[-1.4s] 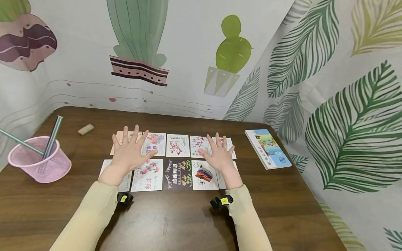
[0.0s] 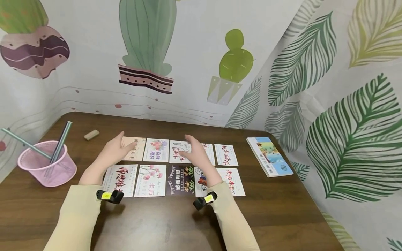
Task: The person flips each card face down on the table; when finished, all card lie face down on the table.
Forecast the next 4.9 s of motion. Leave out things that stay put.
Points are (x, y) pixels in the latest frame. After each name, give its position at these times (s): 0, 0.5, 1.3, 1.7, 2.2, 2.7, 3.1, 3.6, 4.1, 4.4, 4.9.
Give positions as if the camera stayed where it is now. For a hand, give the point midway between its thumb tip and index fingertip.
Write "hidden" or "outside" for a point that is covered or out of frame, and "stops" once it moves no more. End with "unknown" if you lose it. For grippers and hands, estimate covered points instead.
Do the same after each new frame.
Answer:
peach greeting card: (133, 149) (133, 149) (130, 149) (131, 149) (130, 147) (129, 146) (129, 146) (131, 143) (131, 140) (130, 137) (128, 136)
left hand: (129, 137) (117, 142) (116, 147) stops
right hand: (182, 144) (151, 148) (144, 149) (144, 149) (144, 144) (139, 146) (139, 147) (139, 145) (136, 140) stops

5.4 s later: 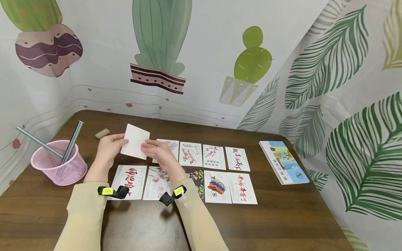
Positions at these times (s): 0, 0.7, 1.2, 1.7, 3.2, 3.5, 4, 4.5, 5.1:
peach greeting card: (135, 142) (136, 148) stops
floral card with purple lettering: (167, 151) (167, 151) (167, 151) (167, 151) (165, 149) (165, 148) (166, 148) (169, 146) (170, 139)
left hand: (128, 137) (125, 144) (125, 140) (148, 142) (154, 147) (154, 147) (157, 144) (169, 141) (173, 136)
right hand: (143, 144) (144, 151) (145, 149) (176, 146) (178, 145) (175, 146) (176, 147) (176, 144) (174, 139)

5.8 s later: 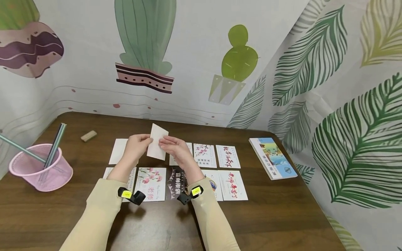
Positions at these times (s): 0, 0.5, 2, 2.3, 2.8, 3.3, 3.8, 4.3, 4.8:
floral card with purple lettering: (158, 142) (153, 146) (153, 152) stops
left hand: (151, 137) (143, 142) (141, 144) (141, 142) (152, 143) (167, 144) (170, 147) stops
right hand: (163, 141) (162, 146) (162, 152) (162, 152) (176, 148) (195, 150) (196, 151) (196, 150) (196, 147)

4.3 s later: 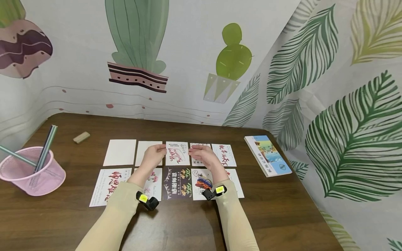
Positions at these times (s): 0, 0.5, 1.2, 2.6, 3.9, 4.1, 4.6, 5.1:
white card with red script: (177, 153) (178, 152) (177, 151) (180, 148) (178, 144) (179, 143) (180, 148) (177, 150)
left hand: (165, 148) (166, 148) (166, 148) (181, 143) (179, 138) (179, 138) (171, 143) (168, 148)
right hand: (192, 150) (192, 147) (188, 147) (188, 145) (184, 142) (184, 141) (183, 145) (181, 149)

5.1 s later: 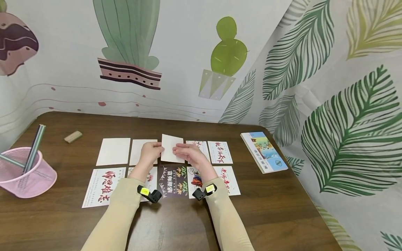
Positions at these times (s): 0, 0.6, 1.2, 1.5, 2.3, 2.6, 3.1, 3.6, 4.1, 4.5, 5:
left hand: (163, 146) (162, 146) (160, 143) (165, 141) (185, 149) (188, 151) (188, 152) (188, 152) (187, 152) (187, 152) (189, 149)
right hand: (176, 148) (175, 150) (175, 149) (182, 145) (211, 148) (211, 147) (212, 147) (212, 145) (208, 147) stops

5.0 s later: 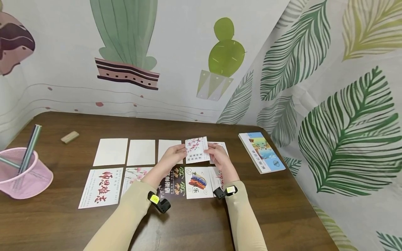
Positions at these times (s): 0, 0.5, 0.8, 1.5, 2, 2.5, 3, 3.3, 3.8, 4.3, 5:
left hand: (186, 149) (199, 146) (202, 143) (203, 137) (200, 136) (193, 141) (188, 146) (186, 148) (185, 146) (183, 144) (195, 145)
right hand: (206, 147) (205, 145) (206, 143) (206, 140) (207, 139) (206, 141) (202, 146) (201, 149) (199, 150) (199, 150) (213, 146)

